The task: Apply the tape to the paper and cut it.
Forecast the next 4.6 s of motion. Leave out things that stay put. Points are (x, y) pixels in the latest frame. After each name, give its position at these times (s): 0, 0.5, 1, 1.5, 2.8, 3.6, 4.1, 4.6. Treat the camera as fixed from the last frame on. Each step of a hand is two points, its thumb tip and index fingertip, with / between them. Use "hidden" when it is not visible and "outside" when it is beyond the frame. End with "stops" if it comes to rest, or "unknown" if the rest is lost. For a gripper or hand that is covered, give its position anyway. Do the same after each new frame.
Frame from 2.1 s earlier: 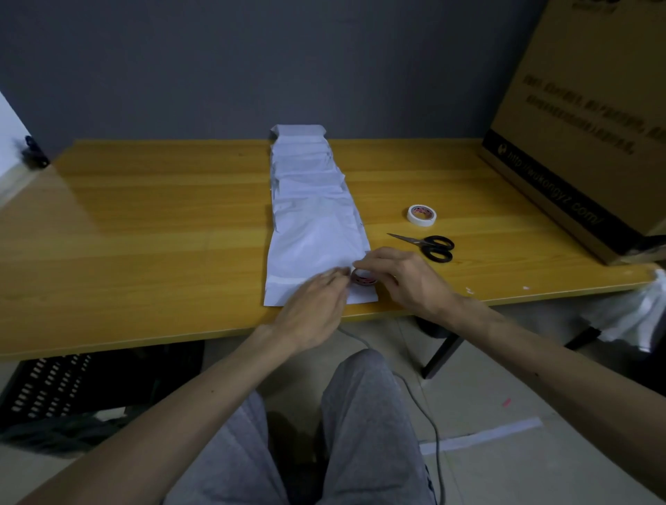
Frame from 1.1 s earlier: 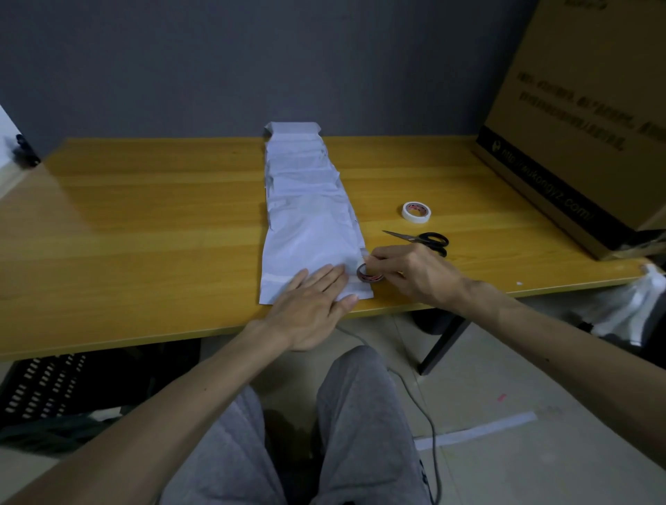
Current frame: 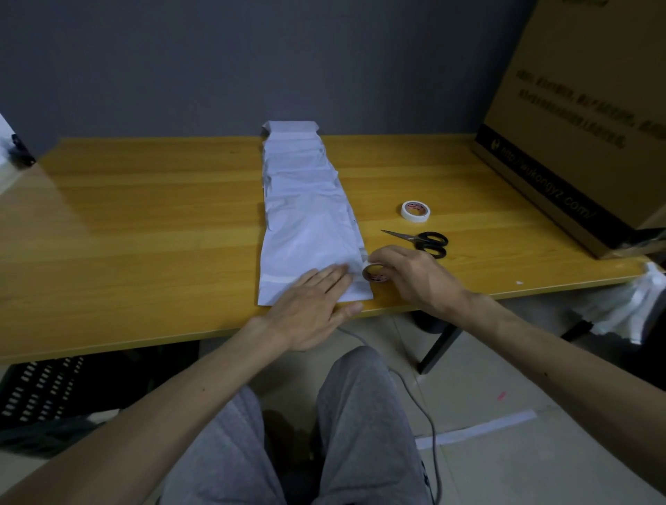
thin white tape roll: (376, 272) (374, 269) (373, 269) (380, 270) (378, 269) (369, 253) (382, 240) (375, 240)
left hand: (358, 303)/(354, 266) (368, 304)/(362, 269) (370, 303)/(366, 267) (371, 305)/(365, 268) (366, 286)/(370, 275) (363, 259)/(362, 260) (380, 238)/(378, 244) (371, 241)/(368, 243)
right hand: (386, 266)/(368, 257) (388, 266)/(374, 252) (400, 263)/(371, 260) (401, 265)/(379, 263) (386, 262)/(378, 250) (376, 248)/(371, 236) (429, 247)/(435, 247) (425, 254)/(437, 258)

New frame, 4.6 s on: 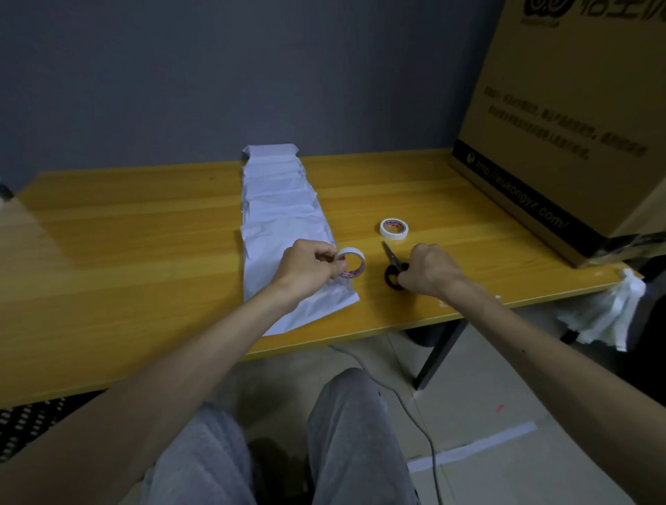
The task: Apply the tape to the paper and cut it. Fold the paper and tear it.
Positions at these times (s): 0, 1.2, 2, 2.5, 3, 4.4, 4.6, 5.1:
thin white tape roll: (350, 262) (345, 250) (345, 254) (336, 253) (337, 270) hidden (384, 273) (384, 273)
black-handled scissors: (396, 267) (388, 286) (378, 282) (378, 290) (400, 271) (404, 268) stops
left hand: (345, 264)/(342, 266) (341, 248)/(337, 254) (340, 253)/(337, 258) (332, 253)/(330, 263) (330, 264)/(329, 275) (335, 305)/(333, 289) (333, 305)/(331, 287) (349, 294)/(368, 279)
right hand: (402, 273)/(414, 277) (377, 296)/(413, 296) (368, 291)/(402, 290) (377, 297)/(402, 296) (391, 275)/(415, 290) (352, 281)/(372, 295) (346, 303)/(354, 304) (356, 306)/(355, 304)

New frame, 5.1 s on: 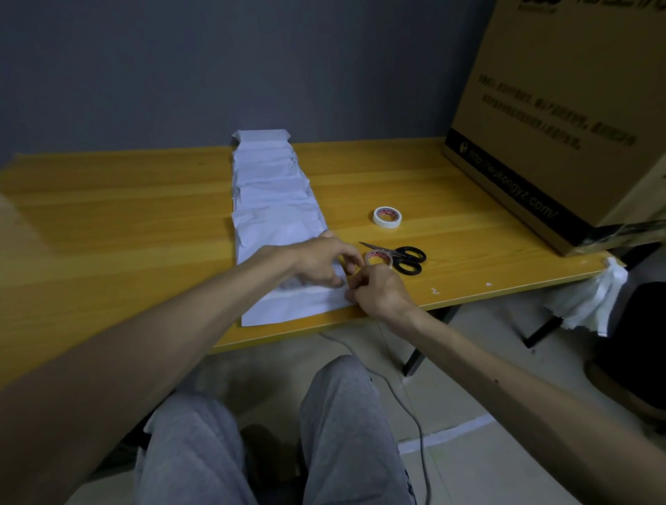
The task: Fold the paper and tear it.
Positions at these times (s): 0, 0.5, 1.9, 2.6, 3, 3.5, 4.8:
left hand: (343, 282)/(362, 266) (338, 281)/(345, 276) (346, 271)/(349, 257) (346, 267)/(349, 253) (347, 267)/(352, 253) (350, 267)/(354, 259) (346, 270)/(344, 275)
right hand: (350, 293)/(349, 292) (344, 276)/(349, 286) (352, 272)/(358, 261) (358, 268)/(353, 267) (358, 269)/(351, 269) (357, 271)/(350, 274) (354, 275)/(349, 280)

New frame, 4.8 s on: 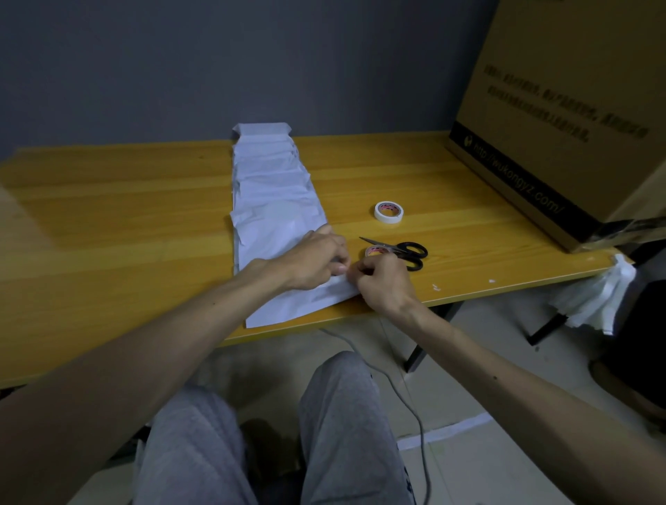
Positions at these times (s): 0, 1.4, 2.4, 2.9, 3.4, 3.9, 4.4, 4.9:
white paper envelope: (290, 258) (288, 260) (281, 258) (279, 259) (278, 260) (278, 261) (270, 264) (256, 269)
left hand: (345, 266)/(343, 271) (309, 264)/(319, 245) (238, 279)/(243, 262) (233, 282)/(226, 252) (228, 286)/(235, 259) (226, 286)/(237, 261) (219, 289)/(228, 264) (246, 291)/(257, 259)
right hand: (353, 270)/(348, 275) (344, 277)/(348, 283) (248, 288)/(253, 256) (239, 287)/(268, 232) (240, 289)/(277, 224) (274, 286)/(307, 221) (275, 290)/(299, 231) (252, 296)/(278, 232)

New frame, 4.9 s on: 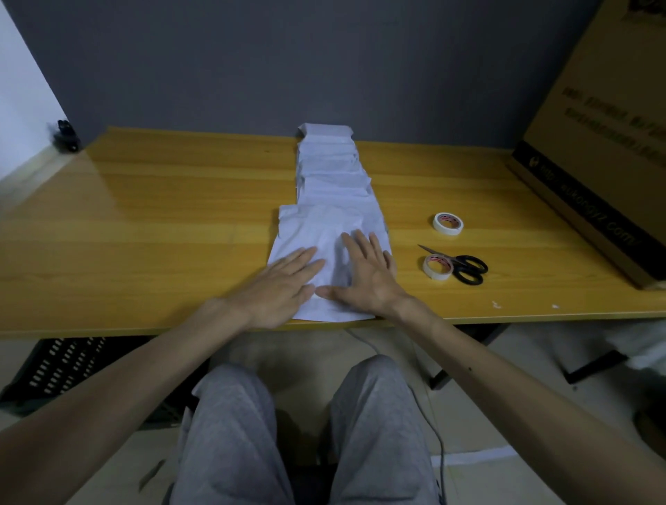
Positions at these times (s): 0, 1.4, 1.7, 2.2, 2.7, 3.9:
left hand: (312, 281)/(323, 253) (310, 287)/(320, 260) (313, 287)/(322, 260) (313, 288)/(319, 258) (268, 280)/(276, 254) (302, 289)/(307, 261)
right hand: (316, 286)/(344, 229) (367, 295)/(377, 243) (335, 283)/(341, 241) (322, 284)/(322, 251) (326, 284)/(323, 254) (368, 284)/(368, 249)

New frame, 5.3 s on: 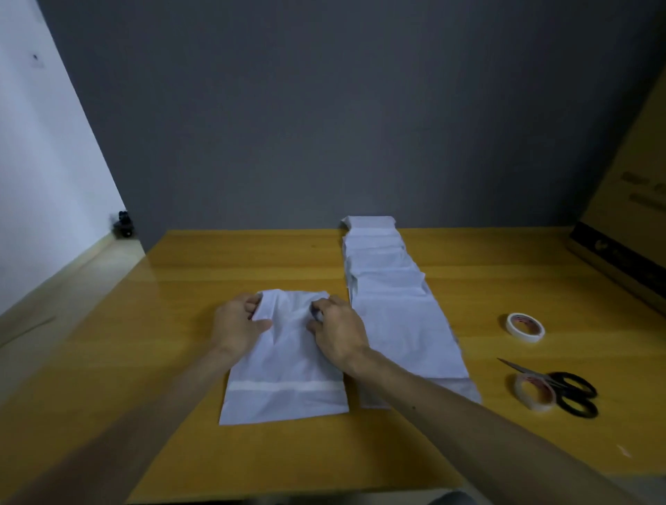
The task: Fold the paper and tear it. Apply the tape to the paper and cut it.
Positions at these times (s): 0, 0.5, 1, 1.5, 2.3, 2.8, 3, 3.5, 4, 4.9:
white paper envelope: (288, 353) (269, 272) (267, 251) stops
white paper envelope: (408, 346) (408, 346) (408, 346) (408, 346) (408, 346) (401, 350) (402, 351) (403, 360) (403, 359) (391, 368)
left hand: (268, 322)/(257, 302) (244, 261)/(255, 252) (269, 253)/(262, 239) (307, 307)/(308, 287) (424, 422)/(411, 378) (411, 397)/(403, 412) (415, 405)/(409, 422) (394, 416)/(402, 404) (391, 400)/(398, 373) (415, 432)/(411, 384)
right hand: (315, 317)/(314, 314) (287, 252)/(290, 258) (282, 245)/(286, 236) (351, 297)/(350, 289) (433, 436)/(429, 380) (464, 435)/(432, 379) (472, 440)/(438, 390) (471, 425)/(457, 415) (459, 413)/(447, 374) (424, 420)/(412, 373)

